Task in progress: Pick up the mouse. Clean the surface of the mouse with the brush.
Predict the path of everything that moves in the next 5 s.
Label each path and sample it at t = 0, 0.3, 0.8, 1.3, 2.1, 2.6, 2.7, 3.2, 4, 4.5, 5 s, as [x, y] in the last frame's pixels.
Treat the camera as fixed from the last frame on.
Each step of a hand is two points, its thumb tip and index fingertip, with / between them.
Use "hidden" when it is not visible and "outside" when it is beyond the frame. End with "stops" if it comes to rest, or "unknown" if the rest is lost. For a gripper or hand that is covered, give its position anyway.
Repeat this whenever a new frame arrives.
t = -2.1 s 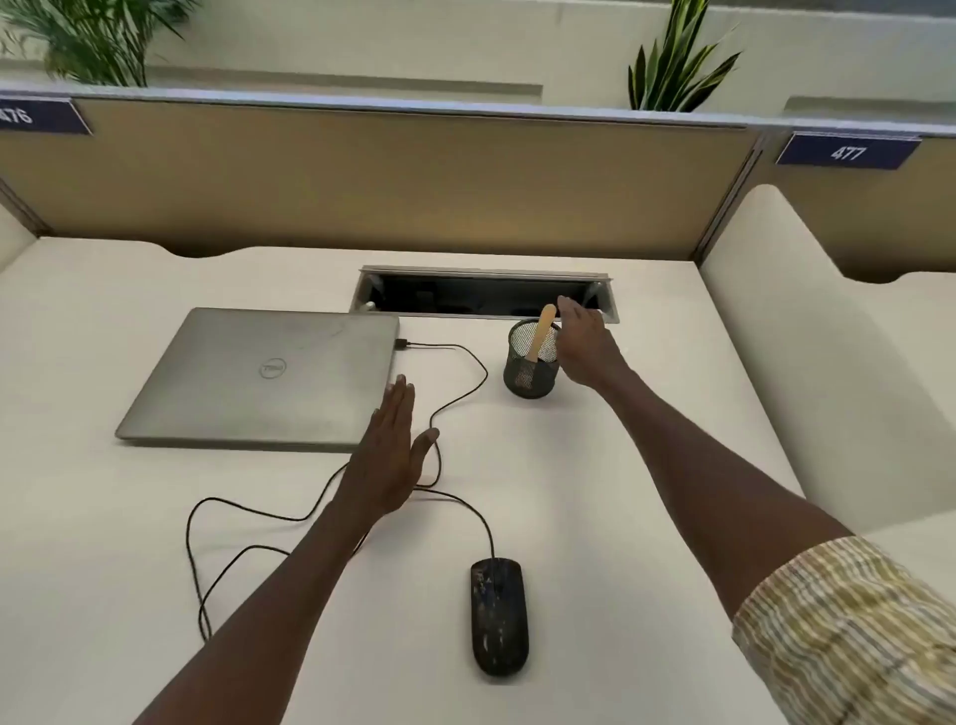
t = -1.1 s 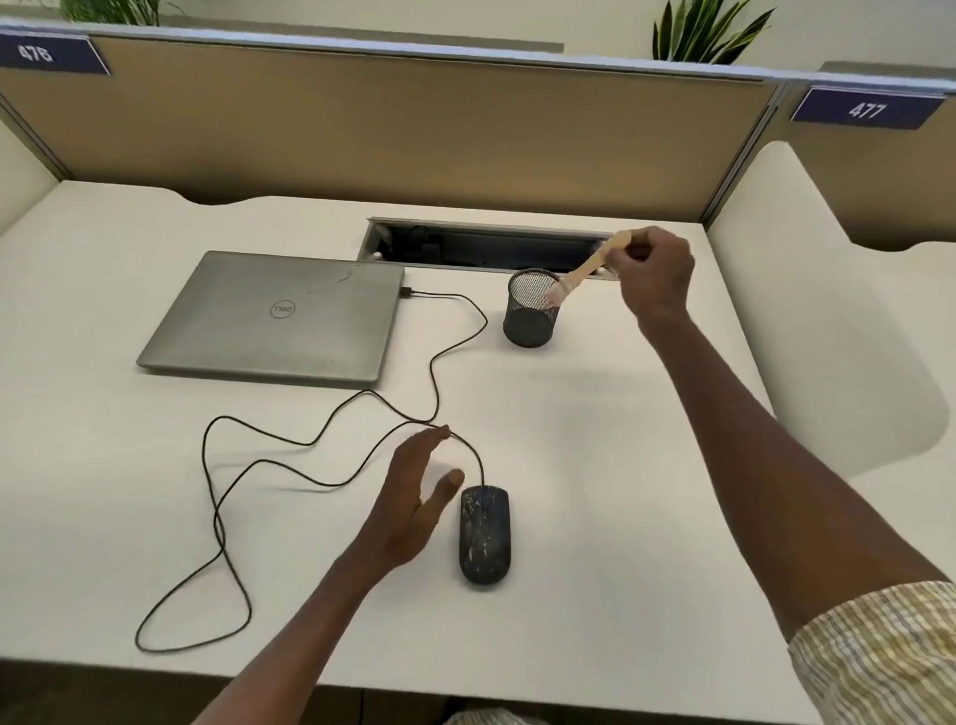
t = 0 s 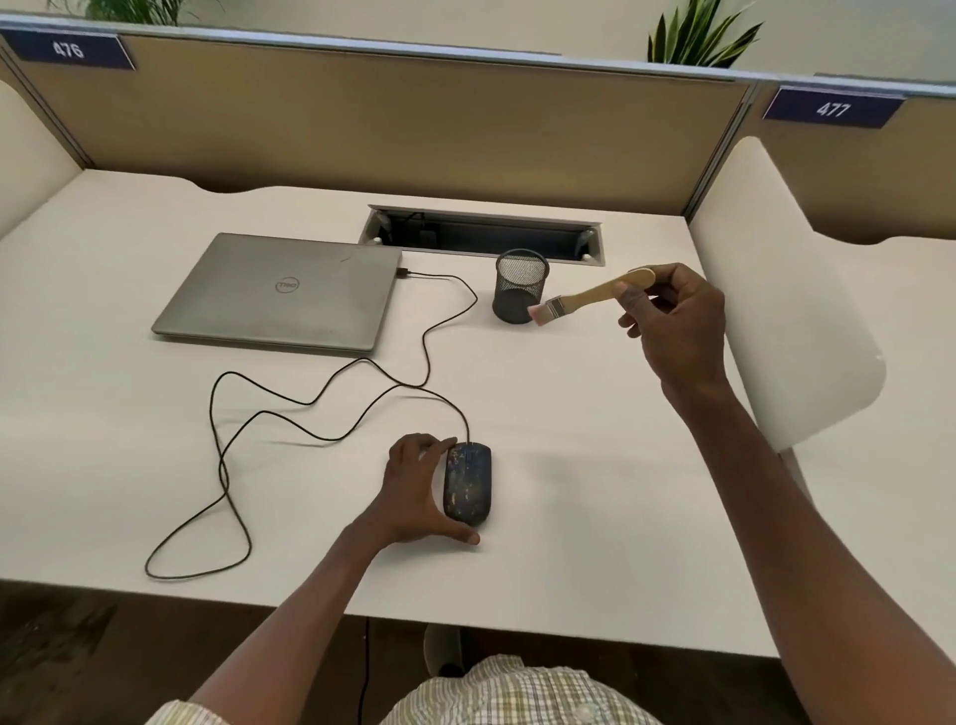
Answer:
wooden-handled brush: [590, 296] [604, 310] [627, 329] [546, 388] [257, 649] [305, 721] [289, 714] outside outside outside outside
black wired mouse: [468, 483] [468, 482] [471, 484] [426, 525] outside outside outside outside outside outside outside
left hand: [479, 540]/[455, 438] [479, 537]/[454, 441] [487, 545]/[458, 445] [445, 605]/[412, 472] outside/[203, 681] outside/[233, 704] outside/[234, 709] outside/[219, 714] outside/[207, 716] outside/[222, 692] outside/[240, 685]
right hand: [621, 285]/[628, 285] [634, 302]/[641, 298] [660, 320]/[671, 317] [586, 370]/[594, 357] [248, 660]/[289, 604] outside/[353, 662] outside/[333, 656] outside/[322, 705] outside outside outside

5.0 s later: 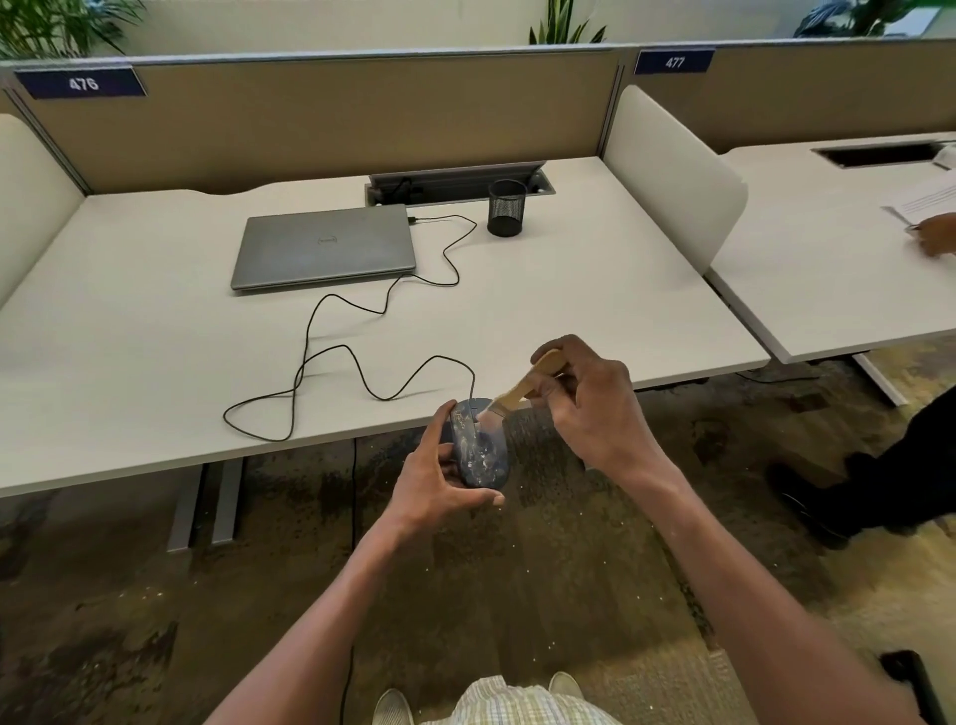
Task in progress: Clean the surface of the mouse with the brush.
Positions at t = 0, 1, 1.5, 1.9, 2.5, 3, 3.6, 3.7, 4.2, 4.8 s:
wooden-handled brush: [523, 389] [522, 391] [521, 405] [512, 406] [515, 414] [539, 401] [528, 431] [518, 441] [531, 439] [531, 397]
black wired mouse: [480, 444] [482, 444] [477, 440] [473, 435] [465, 423] [463, 427] [461, 423] [461, 422] [460, 426] [461, 443]
left hand: [505, 500]/[453, 397] [507, 504]/[455, 399] [507, 496]/[450, 395] [503, 487]/[447, 392] [493, 475]/[441, 385] [490, 482]/[439, 388] [489, 476]/[434, 386] [489, 476]/[436, 386] [484, 485]/[435, 386] [478, 502]/[438, 398]
right hand: [541, 380]/[536, 361] [528, 376]/[535, 343] [530, 393]/[541, 360] [522, 397]/[533, 366] [527, 406]/[542, 376] [554, 391]/[568, 366] [540, 430]/[552, 406] [532, 440]/[541, 416] [560, 444]/[555, 423] [564, 401]/[557, 383]

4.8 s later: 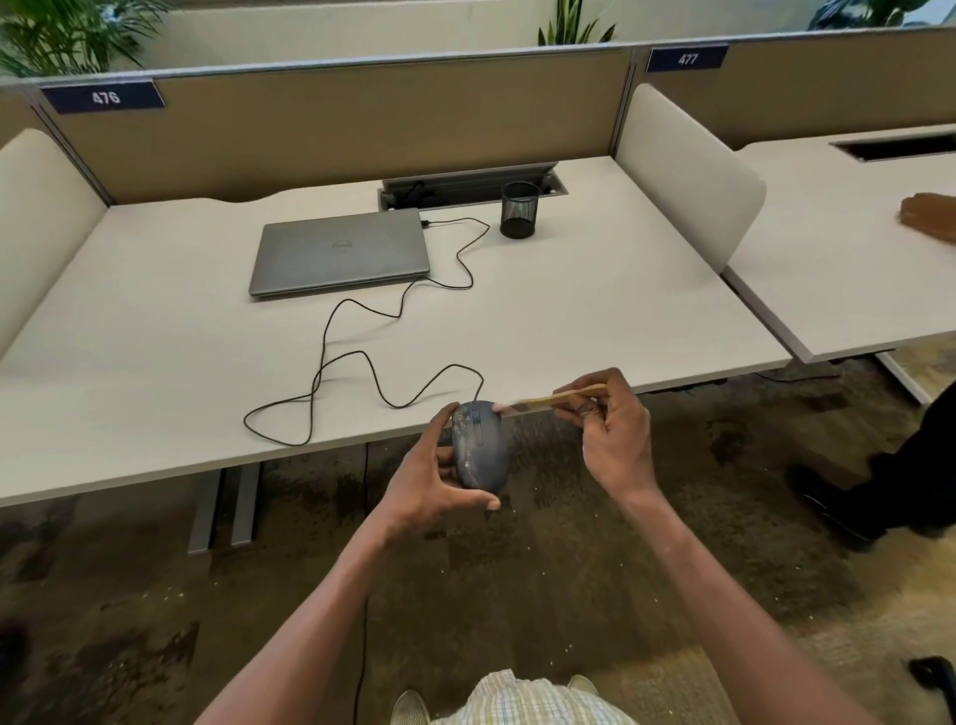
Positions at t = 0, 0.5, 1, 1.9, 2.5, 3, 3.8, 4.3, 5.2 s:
wooden-handled brush: [550, 401] [565, 418] [560, 489] [539, 423] [544, 390] [521, 472] [534, 440] hidden hidden
black wired mouse: [480, 447] [485, 463] [482, 473] [491, 475] [486, 473] [476, 456] [492, 468] [493, 477] [485, 475]
left hand: [498, 506]/[456, 402] [506, 526]/[460, 418] [507, 531]/[452, 434] [511, 536]/[463, 429] [506, 535]/[461, 425] [503, 513]/[445, 417] [511, 530]/[467, 415] [509, 540]/[468, 421] [516, 516]/[459, 461]
right hand: [583, 405]/[576, 387] [593, 421]/[588, 409] [589, 487]/[579, 471] [554, 413]/[557, 377] [569, 380]/[560, 357] [546, 467]/[527, 463] [547, 423]/[536, 418] [504, 430]/[504, 443] [516, 445]/[512, 455]

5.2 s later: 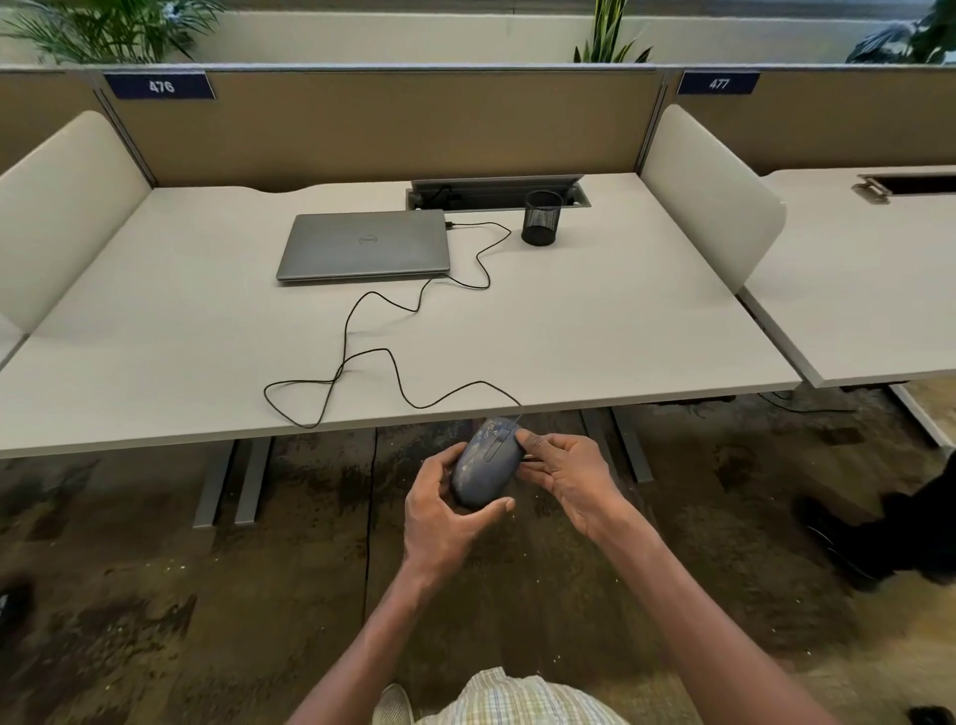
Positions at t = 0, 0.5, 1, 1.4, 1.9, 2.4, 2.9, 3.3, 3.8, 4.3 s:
wooden-handled brush: hidden [561, 459] [514, 445] [452, 472] [460, 469] [466, 439] [468, 445] [485, 435] [508, 413] [484, 405]
black wired mouse: [487, 462] [495, 481] [510, 490] [506, 513] [514, 510] [510, 508] [501, 494] [499, 487] stops
left hand: [514, 502]/[463, 446] [505, 525]/[465, 465] [519, 532]/[480, 474] [516, 536]/[481, 487] [513, 549]/[474, 500] [510, 550]/[458, 466] [504, 535]/[447, 454] [502, 528]/[443, 451] [500, 523]/[444, 446] [502, 526]/[448, 444]
right hand: [519, 435]/[515, 446] [572, 446]/[580, 438] [507, 438]/[499, 378] [438, 457]/[408, 403] [445, 447]/[425, 392] [456, 423]/[438, 367] [459, 431]/[449, 373] [480, 426]/[474, 372] [504, 405]/[500, 355] [482, 391]/[490, 333]

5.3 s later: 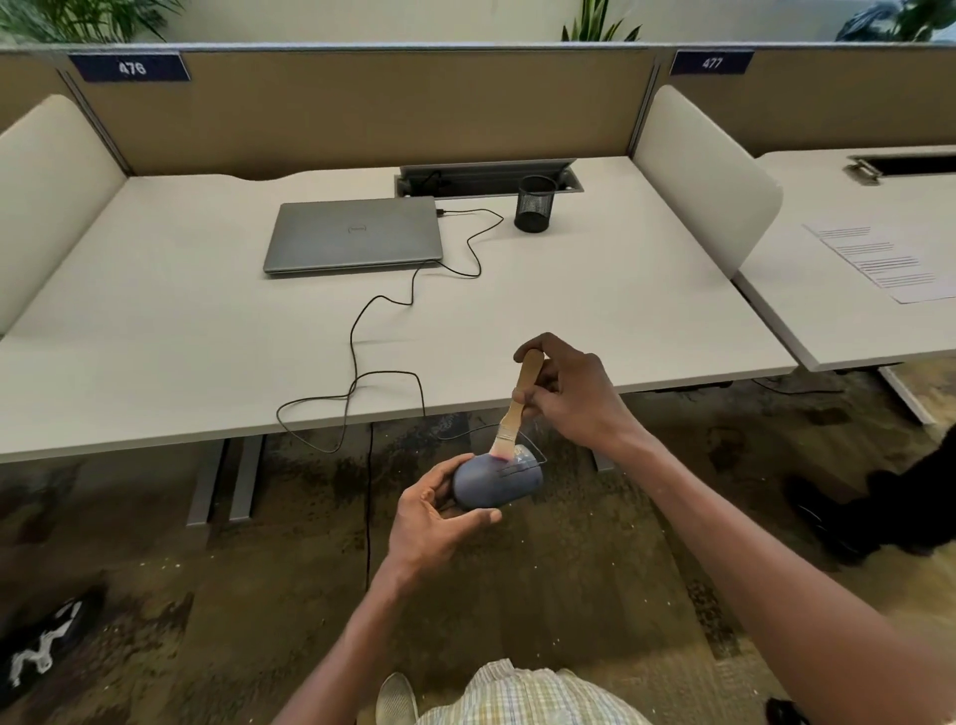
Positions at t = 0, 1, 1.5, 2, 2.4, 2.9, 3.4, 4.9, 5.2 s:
wooden-handled brush: [518, 404] [543, 430] [540, 419] [529, 412] [525, 427] [529, 427] [539, 421] [557, 409] [553, 424]
black wired mouse: [497, 477] [490, 494] [489, 495] [488, 494] [486, 489] [483, 487] [485, 489] [473, 478] [474, 476]
left hand: [499, 519]/[471, 457] [485, 538]/[463, 474] [483, 539]/[464, 474] [482, 538]/[465, 473] [483, 533]/[463, 468] [481, 531]/[460, 468] [480, 533]/[462, 470] [472, 526]/[450, 463] [472, 524]/[448, 462]
right hand: [525, 394]/[521, 363] [545, 417]/[546, 393] [553, 404]/[545, 386] [536, 402]/[535, 374] [533, 412]/[527, 389] [541, 411]/[532, 392] [556, 407]/[547, 389] [561, 395]/[574, 358] [562, 408]/[575, 382]

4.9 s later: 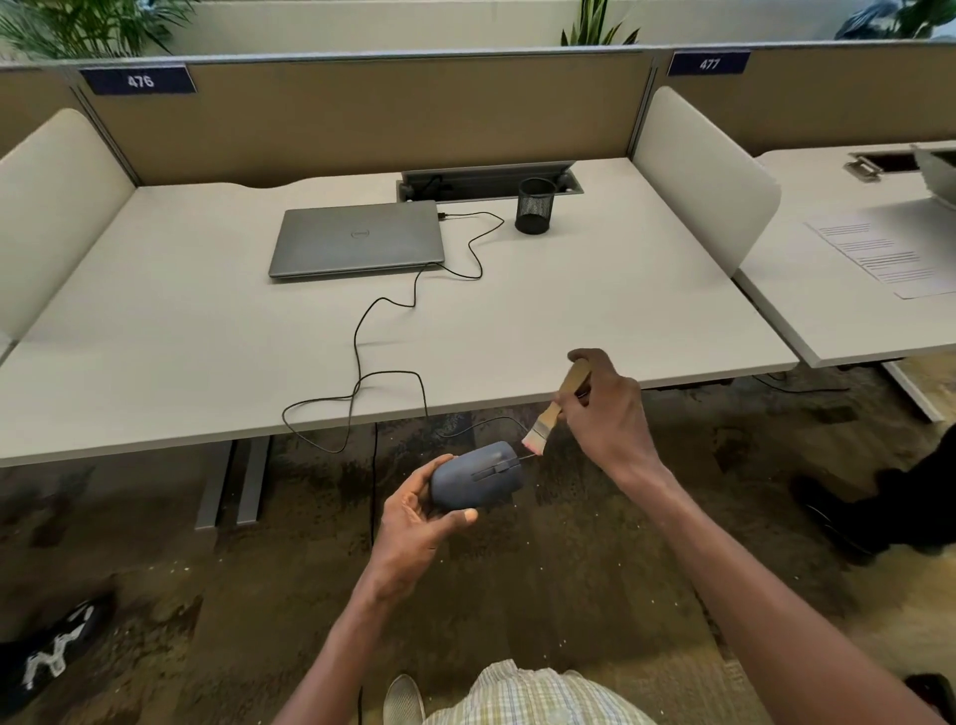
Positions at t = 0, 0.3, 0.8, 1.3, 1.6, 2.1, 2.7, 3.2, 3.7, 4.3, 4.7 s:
wooden-handled brush: [557, 405] [554, 421] [564, 385] [546, 417] [544, 432] [529, 414] [498, 425] [485, 402] [433, 404] [429, 420] [438, 438]
black wired mouse: [475, 475] [476, 473] [474, 467] [474, 459] [472, 458] [479, 454] [481, 450] [489, 452] [484, 452] [473, 442] [468, 442]
left hand: [474, 522]/[452, 461] [475, 520]/[451, 459] [475, 512]/[450, 451] [478, 504]/[449, 445] [474, 502]/[445, 444] [481, 498]/[452, 441] [487, 490]/[454, 434] [493, 492]/[464, 435] [496, 484]/[465, 434] [487, 468]/[459, 439] [481, 464]/[453, 437]
right hand: [561, 391]/[574, 355] [563, 405]/[575, 380] [578, 376]/[583, 356] [576, 405]/[555, 395] [575, 418]/[552, 411] [561, 407]/[537, 399] [514, 413]/[500, 405] [488, 351]/[477, 309] [434, 374]/[392, 339] [439, 401]/[401, 390] [435, 424]/[434, 428]

